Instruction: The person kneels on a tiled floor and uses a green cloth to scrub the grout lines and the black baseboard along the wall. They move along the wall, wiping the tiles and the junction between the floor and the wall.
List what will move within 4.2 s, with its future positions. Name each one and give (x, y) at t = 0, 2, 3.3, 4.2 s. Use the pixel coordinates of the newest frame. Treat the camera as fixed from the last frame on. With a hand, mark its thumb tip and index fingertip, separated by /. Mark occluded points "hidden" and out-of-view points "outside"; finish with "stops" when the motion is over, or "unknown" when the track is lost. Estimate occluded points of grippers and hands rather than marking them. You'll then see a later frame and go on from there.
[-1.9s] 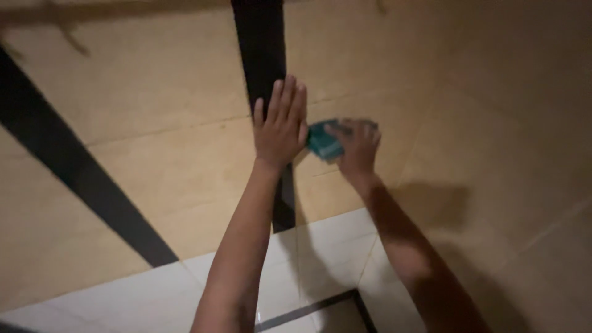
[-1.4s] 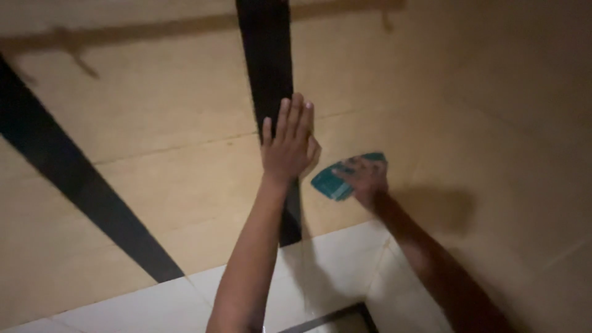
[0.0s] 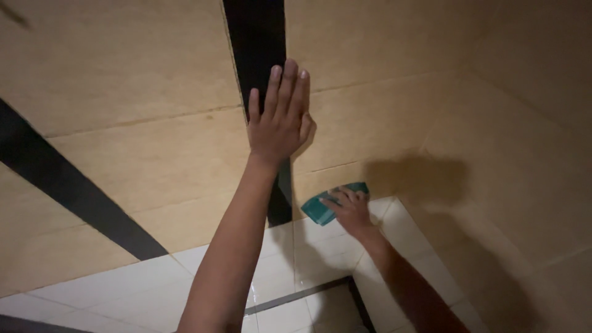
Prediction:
green checked cloth: (333, 203) hidden (338, 160) (343, 118)
left hand: (302, 106)/(301, 70) (300, 121)/(307, 87) (288, 116)/(291, 83) (337, 154)/(342, 113)

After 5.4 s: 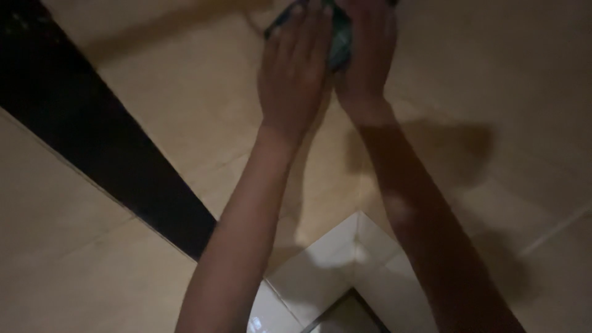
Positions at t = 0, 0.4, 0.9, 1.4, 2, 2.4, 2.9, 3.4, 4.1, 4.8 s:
green checked cloth: (335, 28) (333, 17) (328, 45) (339, 87) (359, 109) (365, 94) (361, 88) (336, 67) (330, 81) (359, 112)
left hand: (314, 36)/(325, 3) (316, 39)/outside (307, 74)/(313, 38) (321, 127)/(327, 97) (340, 129)/(354, 99) (351, 116)/(366, 82) (250, 90)/(242, 35) (264, 114)/(263, 78) (254, 110)/(257, 72) (280, 154)/(277, 127)
right hand: (333, 22)/(337, 0) (334, 23)/outside (331, 57)/(335, 19) (329, 102)/(342, 76) (368, 119)/(361, 88) (375, 112)/(366, 82) (380, 106)/(371, 71) (326, 94)/(320, 69) (346, 100)/(330, 74) (362, 126)/(350, 104)

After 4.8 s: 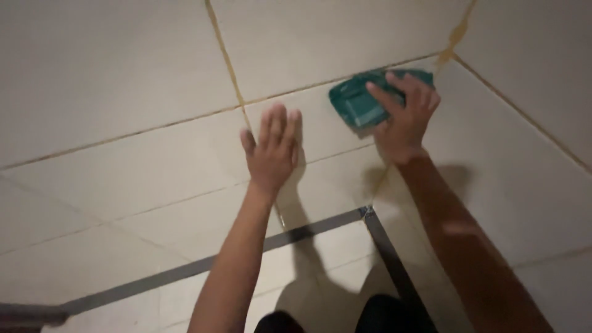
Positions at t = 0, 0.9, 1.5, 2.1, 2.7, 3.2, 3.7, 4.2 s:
green checked cloth: (377, 96) (323, 162) (310, 131) (334, 167) (339, 149) (348, 138) (325, 172) (326, 185)
left hand: (292, 132)/(290, 106) (294, 179)/(287, 150) (288, 183)/(272, 160) (277, 189)/(270, 165) (292, 198)/(291, 172) (300, 201)/(292, 174) (296, 209)/(283, 183) (287, 211)/(275, 189)
right hand: (380, 112)/(369, 87) (333, 175)/(313, 158) (311, 138)/(297, 125) (330, 170)/(318, 158) (353, 153)/(335, 142) (356, 150)/(338, 130) (329, 177)/(310, 169) (329, 189)/(314, 183)

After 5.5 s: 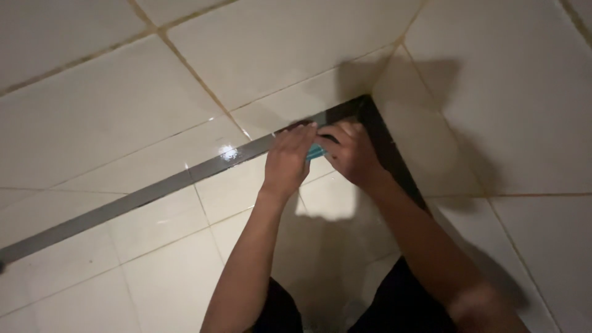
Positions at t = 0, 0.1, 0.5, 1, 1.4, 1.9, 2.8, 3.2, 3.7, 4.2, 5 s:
green checked cloth: (318, 142) (326, 140) (319, 105) (318, 125) (317, 124) (304, 129) (288, 155) (314, 134) (353, 94) (318, 133) (321, 140)
left hand: (302, 153)/(314, 124) (309, 150)/(320, 125) (302, 132)/(315, 106) (329, 139)/(330, 118) (307, 139)/(318, 122) (292, 146)/(303, 130) (283, 165)/(292, 147) (320, 152)/(320, 127) (349, 120)/(354, 94) (309, 142)/(317, 126) (304, 155)/(320, 136)
right hand: (327, 153)/(315, 140) (331, 153)/(321, 137) (361, 144)/(361, 128) (361, 148)/(359, 129) (364, 148)/(362, 129) (353, 148)/(348, 134) (349, 147)/(344, 131) (358, 146)/(357, 128) (369, 158)/(365, 139) (367, 161)/(363, 141) (343, 163)/(344, 138)

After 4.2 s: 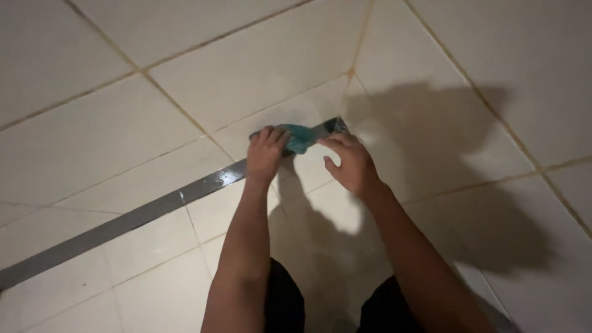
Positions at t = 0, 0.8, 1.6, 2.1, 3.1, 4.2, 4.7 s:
green checked cloth: (287, 138) (276, 138) (260, 134) (266, 142) (265, 84) (285, 34) (321, 7)
left hand: (279, 147)/(285, 131) (263, 153)/(273, 133) (249, 151)/(255, 131) (242, 166)/(205, 140) (213, 128)/(192, 105) (211, 104)/(198, 69) (203, 110)/(188, 72)
right hand: (326, 158)/(321, 140) (307, 162)/(303, 138) (276, 151)/(264, 125) (286, 149)/(271, 129) (290, 97)/(266, 74) (309, 58)/(289, 25) (336, 40)/(321, 4)

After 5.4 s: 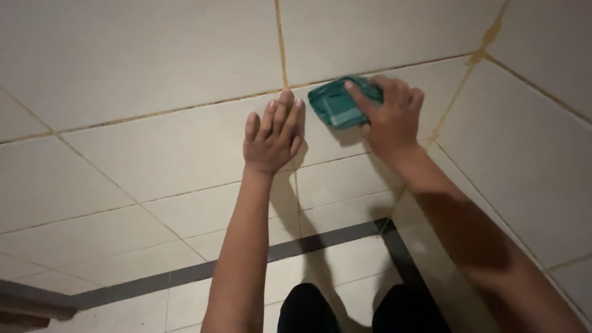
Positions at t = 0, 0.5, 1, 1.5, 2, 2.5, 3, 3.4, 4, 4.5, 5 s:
green checked cloth: (349, 102) (360, 104) (359, 107) (361, 111) (361, 117) (363, 118) (368, 117) (354, 123) (353, 116) (365, 74) (350, 130)
left hand: (297, 126)/(297, 98) (300, 130)/(299, 103) (300, 131)/(299, 106) (304, 132)/(306, 107) (302, 138)/(313, 108) (290, 149)/(290, 112) (288, 149)/(292, 111) (294, 151)/(292, 112) (294, 147)/(288, 109) (285, 149)/(284, 113) (312, 149)/(311, 110)
right hand: (367, 116)/(350, 84) (350, 111)/(332, 91) (348, 112)/(323, 93) (348, 114)/(326, 93) (349, 122)/(324, 106) (353, 123)/(328, 103) (357, 123)/(331, 105) (341, 130)/(322, 108) (341, 132)/(321, 114) (360, 89)/(341, 75) (334, 141)/(321, 133)

